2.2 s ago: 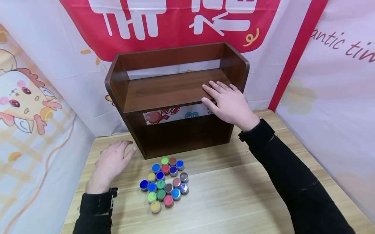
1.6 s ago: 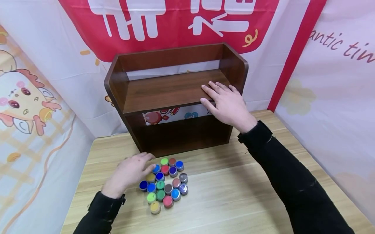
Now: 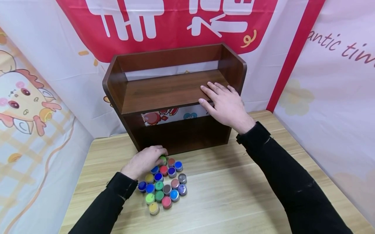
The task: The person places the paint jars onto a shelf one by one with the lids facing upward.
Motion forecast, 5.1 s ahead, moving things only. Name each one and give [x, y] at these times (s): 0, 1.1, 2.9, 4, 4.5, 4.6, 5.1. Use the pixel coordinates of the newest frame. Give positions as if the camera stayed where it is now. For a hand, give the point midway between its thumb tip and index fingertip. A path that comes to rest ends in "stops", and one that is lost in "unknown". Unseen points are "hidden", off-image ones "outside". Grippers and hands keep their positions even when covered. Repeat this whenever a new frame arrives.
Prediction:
lime green paint jar: [163, 161] [159, 150] [152, 150] stops
reddish-brown paint jar: [171, 163] [171, 163] [171, 161] [165, 146] [163, 147] stops
left hand: [163, 160] [159, 150] [171, 163] [165, 147] [163, 148] stops

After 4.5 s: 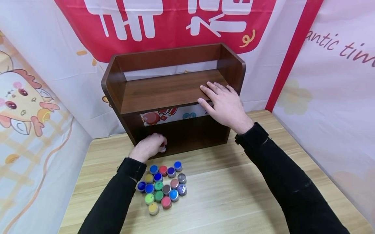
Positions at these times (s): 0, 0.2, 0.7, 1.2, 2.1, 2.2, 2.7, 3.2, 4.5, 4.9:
blue paint jar: [178, 166] [178, 166] [178, 166] [178, 166] [179, 166] [179, 165] [178, 153] [175, 147] [168, 148] [167, 147]
left hand: [162, 148] [162, 148] [160, 149] [172, 153] [181, 169] [181, 168] [179, 156] [176, 149] [168, 148] [170, 149]

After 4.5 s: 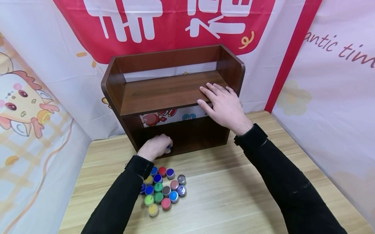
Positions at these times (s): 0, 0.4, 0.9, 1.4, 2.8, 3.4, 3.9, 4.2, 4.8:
dark blue paint jar: [171, 174] [171, 174] [171, 174] [171, 173] [174, 155] [175, 147] stops
left hand: [168, 149] [169, 151] [169, 163] [172, 175] [175, 157] [176, 148] stops

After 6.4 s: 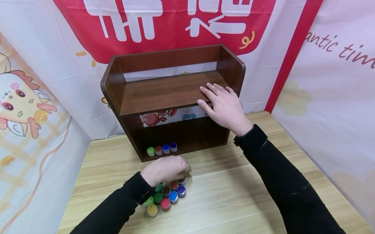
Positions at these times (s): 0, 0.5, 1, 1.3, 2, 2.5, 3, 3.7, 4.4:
dark brown paint jar: [182, 180] [182, 179] [182, 175] [182, 174] [184, 171] [184, 159] [183, 149] [184, 143] [181, 145]
left hand: [185, 176] [183, 182] [182, 177] [181, 175] [184, 173] [186, 162] [185, 150] [185, 143] [182, 145]

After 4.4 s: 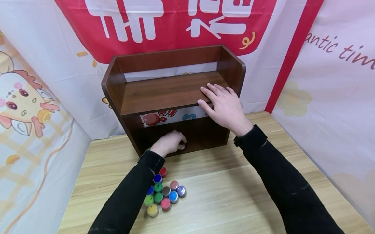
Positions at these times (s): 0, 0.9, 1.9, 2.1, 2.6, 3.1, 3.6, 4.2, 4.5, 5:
red paint jar: [163, 172] [163, 172] [163, 172] [163, 172] [163, 170] [167, 171] [168, 170] [168, 171] [168, 169] [171, 166]
left hand: [182, 145] [180, 146] [169, 164] [167, 169] [165, 172] [168, 169] [168, 169] [169, 173] [168, 169] [172, 168]

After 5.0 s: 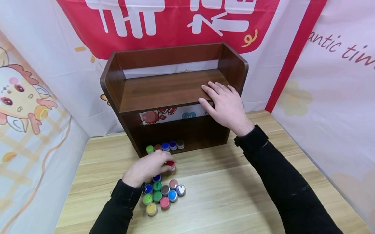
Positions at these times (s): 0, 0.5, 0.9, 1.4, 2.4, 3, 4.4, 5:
red paint jar: [171, 165] [177, 155] [183, 147] [188, 141] stops
left hand: [172, 167] [180, 158] [185, 150] [189, 144] [189, 143] [189, 142] [160, 159] [155, 168]

